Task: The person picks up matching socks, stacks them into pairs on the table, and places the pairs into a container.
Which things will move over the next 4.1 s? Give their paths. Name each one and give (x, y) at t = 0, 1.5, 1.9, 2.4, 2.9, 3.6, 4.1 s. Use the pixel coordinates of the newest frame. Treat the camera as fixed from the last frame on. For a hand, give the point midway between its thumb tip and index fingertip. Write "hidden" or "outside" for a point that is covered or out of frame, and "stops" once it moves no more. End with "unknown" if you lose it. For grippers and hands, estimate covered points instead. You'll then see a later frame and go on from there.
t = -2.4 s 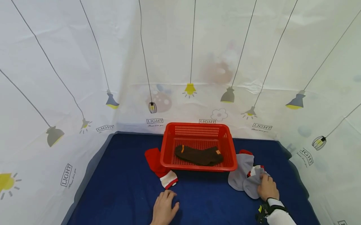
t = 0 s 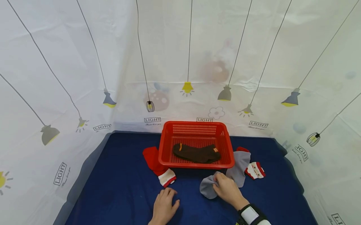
gray sock: (212, 186) (212, 186) (211, 186) (211, 186) (210, 186) (209, 185) (198, 186)
left hand: (178, 194) (194, 186) (199, 187) (199, 189) (198, 188) (193, 186) (182, 187)
right hand: (213, 180) (221, 177) (220, 179) (218, 179) (218, 181) (221, 175) (210, 176)

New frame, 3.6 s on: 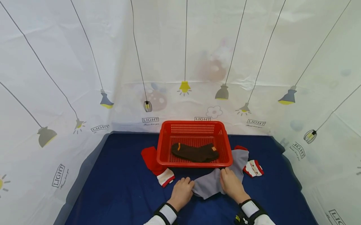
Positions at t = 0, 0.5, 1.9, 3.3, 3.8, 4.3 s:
gray sock: (208, 184) (196, 185) (193, 190) (196, 184) (197, 179) (198, 180)
left hand: (192, 185) (180, 186) (173, 186) (176, 179) stops
right hand: (219, 174) (209, 175) (210, 180) (214, 177) (216, 175) (216, 178)

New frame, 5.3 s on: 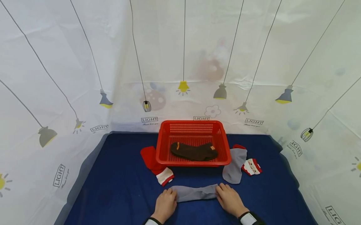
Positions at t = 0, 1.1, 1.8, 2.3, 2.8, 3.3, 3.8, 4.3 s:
left hand: (175, 196) (174, 186) (174, 185) (175, 185) (180, 190) (184, 193) stops
right hand: (216, 192) (215, 187) (216, 186) (219, 180) (226, 172) (227, 169) stops

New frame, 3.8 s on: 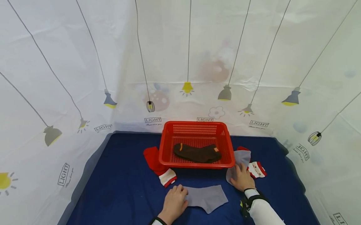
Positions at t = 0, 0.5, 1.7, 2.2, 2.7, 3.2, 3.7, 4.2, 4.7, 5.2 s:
gray sock: (240, 163) (240, 163) (241, 164) (243, 164) (241, 168) (236, 174) (226, 181) (219, 184) (215, 185) (214, 187)
right hand: (231, 169) (231, 171) (239, 172) (243, 172) (237, 177) (229, 180) (215, 183) (204, 185) (198, 185) (196, 190)

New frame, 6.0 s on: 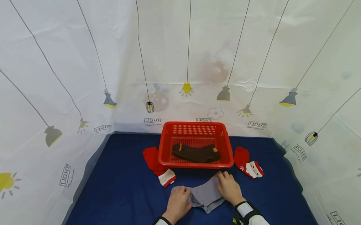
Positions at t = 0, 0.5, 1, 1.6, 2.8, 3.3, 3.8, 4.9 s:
gray sock: (206, 192) (209, 191) (209, 192) (210, 192) (203, 192) (199, 195) stops
left hand: (191, 196) (195, 195) (194, 195) (192, 194) (179, 187) (175, 187) (176, 186) (177, 192)
right hand: (217, 178) (224, 180) (224, 180) (224, 181) (225, 180) (219, 187) stops

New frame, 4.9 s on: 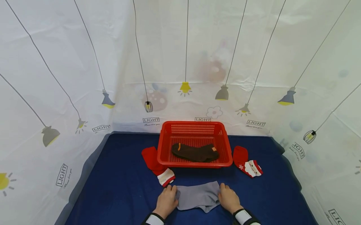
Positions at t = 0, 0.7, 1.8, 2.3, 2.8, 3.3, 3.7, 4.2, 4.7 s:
left hand: (176, 191) (175, 193) (179, 198) (179, 198) (179, 197) (179, 194) (176, 192) (177, 196) (177, 196)
right hand: (219, 189) (220, 186) (213, 191) (210, 193) (210, 191) (214, 189) (213, 190) (216, 195) (216, 195)

